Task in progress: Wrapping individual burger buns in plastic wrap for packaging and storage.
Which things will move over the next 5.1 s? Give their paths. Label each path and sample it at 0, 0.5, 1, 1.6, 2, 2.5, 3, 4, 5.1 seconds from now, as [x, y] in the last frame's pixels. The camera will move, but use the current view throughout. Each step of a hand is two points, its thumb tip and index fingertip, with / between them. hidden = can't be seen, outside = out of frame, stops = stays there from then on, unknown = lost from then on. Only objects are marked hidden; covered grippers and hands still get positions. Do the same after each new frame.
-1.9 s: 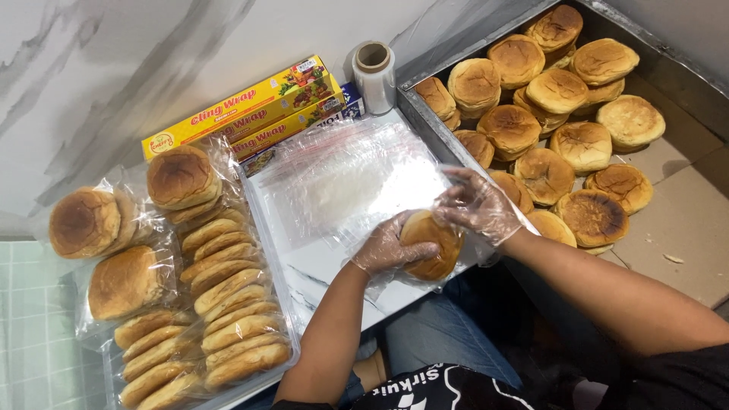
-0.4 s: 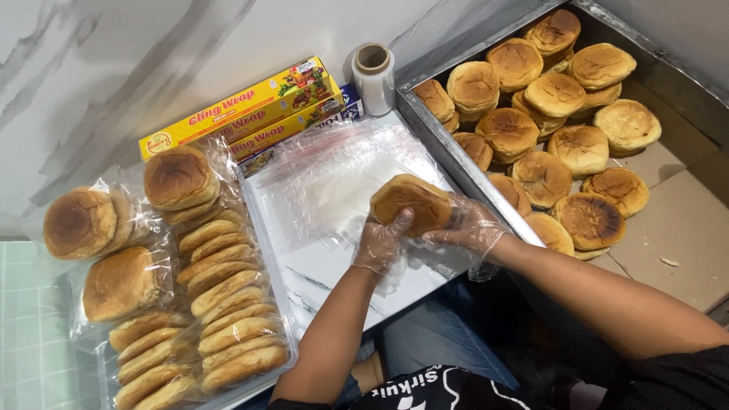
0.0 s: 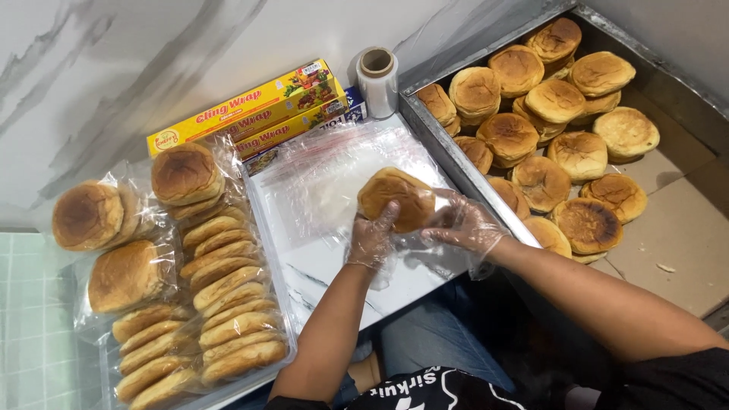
oval burger bun in clear plastic: [396, 199] [407, 259] [97, 310] [114, 284] [110, 276] stops
clear plastic bag: hidden hidden hidden hidden hidden hidden hidden [380, 192] [413, 230]
left hand: [406, 198]/[386, 185] [413, 271]/[376, 244] [87, 334]/[93, 307] [126, 290]/[78, 329] [110, 297]/[82, 331] [115, 360]/[75, 366] [376, 203]/[373, 191] [358, 204]/[362, 188] [369, 199]/[358, 170]
right hand: [421, 238]/[426, 198] [430, 256]/[428, 242] [428, 252]/[417, 238] [426, 253]/[418, 242] [428, 253]/[418, 243] [427, 254]/[419, 243] [431, 254]/[422, 244] [425, 253]/[419, 242] [445, 209]/[440, 187]

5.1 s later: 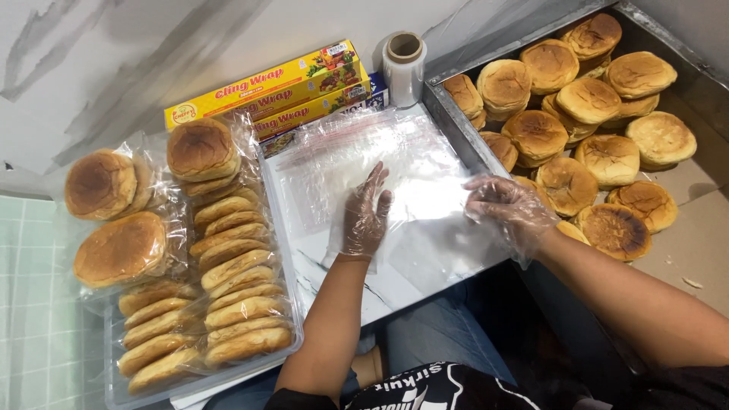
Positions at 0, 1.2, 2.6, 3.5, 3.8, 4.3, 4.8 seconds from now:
clear plastic bag: [435, 228] [457, 253] [427, 227] [447, 232] [441, 230] [442, 226] [448, 223]
left hand: [392, 192]/[381, 161] [410, 207]/[409, 225] [400, 196]/[395, 196] [439, 236]/[445, 220] [436, 267]/[466, 245] [439, 236]/[449, 225] [392, 208]/[397, 186]
right hand: [470, 208]/[466, 185] [471, 196]/[464, 201] [462, 237]/[462, 227] [456, 243]/[436, 231] [446, 235]/[437, 203] [442, 248]/[424, 222] [554, 166]/[542, 148]

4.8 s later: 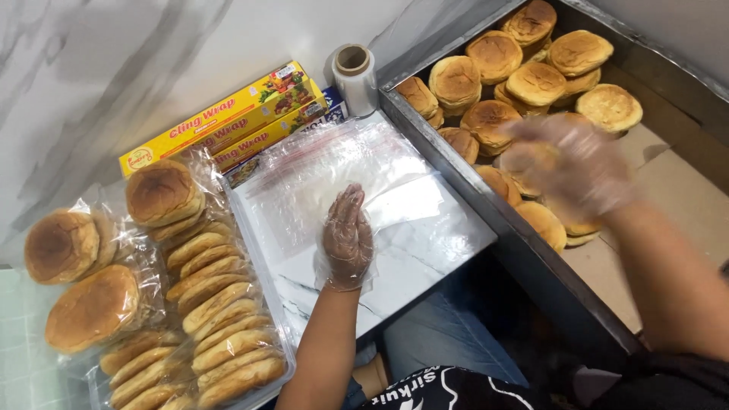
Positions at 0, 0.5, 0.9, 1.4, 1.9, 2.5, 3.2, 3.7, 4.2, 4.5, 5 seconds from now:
round golden burger bun: [603, 175] [606, 176] [610, 168] [475, 209] [421, 212] [402, 202] [412, 187] [399, 211] [401, 209] [397, 215] [391, 217]
clear plastic bag: [416, 222] [416, 227] [414, 226] [413, 224] [418, 223] [410, 214] [419, 199] [412, 219] [415, 218] [413, 223] [410, 224]
left hand: [359, 217]/[360, 194] [361, 216]/[363, 196] [364, 212]/[366, 195] [361, 212]/[363, 193] [395, 228]/[404, 207] [419, 248]/[433, 226] [394, 240]/[398, 226] [352, 196]/[359, 182] [389, 214]/[375, 193] [396, 219]/[385, 202] [395, 215]/[386, 202]
right hand: [505, 151]/[492, 136] [617, 190]/[620, 156] [601, 169]/[637, 133] [486, 187]/[479, 194] [444, 210]/[432, 204] [425, 214]/[426, 203] [424, 204]/[420, 173] [428, 227]/[422, 196] [427, 216]/[415, 180] [431, 215]/[429, 200] [436, 196]/[422, 190]

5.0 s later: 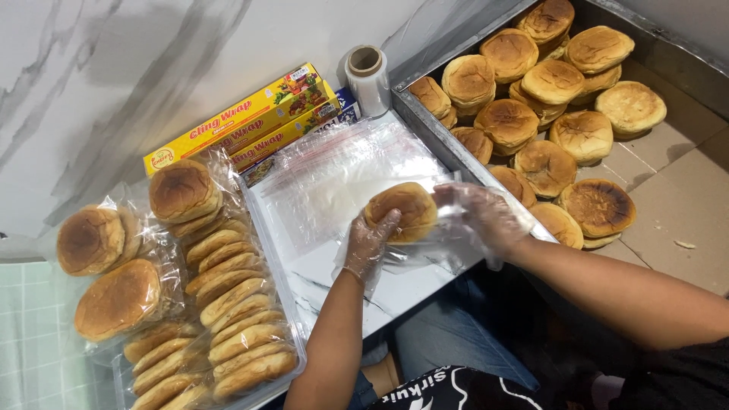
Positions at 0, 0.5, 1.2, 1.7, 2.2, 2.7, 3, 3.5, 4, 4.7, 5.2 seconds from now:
round golden burger bun: [402, 213] [398, 214] [388, 195] [423, 209] [415, 216] [417, 221] [418, 224] [420, 235] [412, 241] [417, 226] [425, 200]
clear plastic bag: [421, 220] [417, 214] [405, 186] [420, 201] [413, 214] [415, 216] [416, 219] [418, 228] [409, 237] [414, 226] [425, 200]
left hand: [406, 211]/[398, 199] [393, 205]/[389, 193] [358, 205]/[380, 181] [371, 204]/[354, 180] [364, 199]/[373, 197] [364, 201]/[377, 212] [362, 202]/[371, 223] [366, 218]/[362, 241] [361, 220]/[358, 243] [392, 209]/[385, 213] [380, 205]/[369, 178]
right hand: [448, 192]/[434, 187] [441, 200]/[446, 200] [438, 219]/[428, 200] [456, 190]/[439, 174] [442, 200]/[429, 203] [450, 190]/[456, 206] [451, 196]/[460, 209] [456, 222]/[454, 203] [425, 255]/[409, 230] [427, 238]/[428, 221] [438, 198]/[438, 182]

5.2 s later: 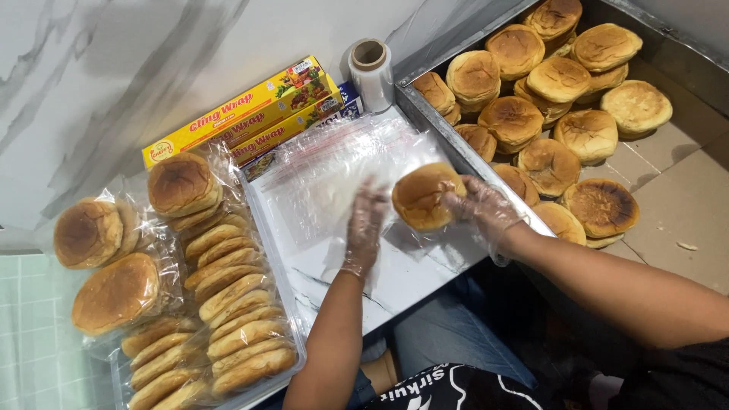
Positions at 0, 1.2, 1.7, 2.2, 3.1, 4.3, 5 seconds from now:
round golden burger bun: [428, 197] [431, 230] [404, 206] [350, 208] [221, 255] stops
clear plastic bag: [428, 197] [431, 233] [407, 209] [351, 208] [223, 255] stops
left hand: [383, 202]/[372, 174] [431, 224]/[430, 220] [401, 197]/[395, 194] [325, 222]/[334, 210] [239, 267]/[243, 261] [225, 303]/[227, 297] [399, 193]/[371, 168]
right hand: [442, 196]/[442, 180] [468, 161]/[454, 157] [453, 188]/[447, 181] [448, 207]/[448, 198] [451, 214]/[448, 204] [451, 216]/[446, 206] [449, 237]/[441, 231]

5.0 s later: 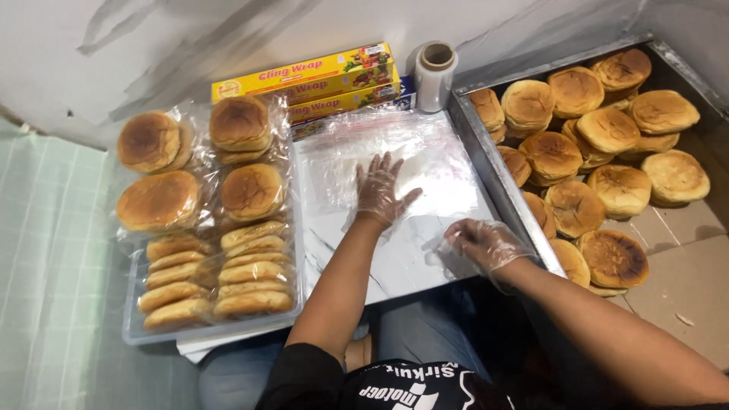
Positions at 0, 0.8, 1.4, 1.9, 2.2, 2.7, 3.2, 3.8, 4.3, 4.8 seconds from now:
clear plastic bag: hidden [417, 176] [421, 185] [422, 178] [416, 147] [463, 191] [474, 197] [465, 203] [458, 209] [489, 162]
left hand: [421, 191]/[402, 161] [411, 186]/[408, 170] [390, 173]/[397, 166] [389, 166]/[388, 152] [411, 176]/[402, 162] [438, 205]/[440, 194] [413, 180]/[404, 163] [415, 182]/[417, 195] [411, 181]/[413, 196] [378, 194]/[376, 176]
right hand: [455, 243]/[450, 236] [435, 269]/[436, 266] [441, 262]/[442, 252] [444, 254]/[443, 245] [486, 195]/[467, 192] [520, 180]/[496, 166] [499, 194]/[487, 171] [485, 208]/[491, 185] [484, 198]/[489, 170] [492, 199]/[505, 164]

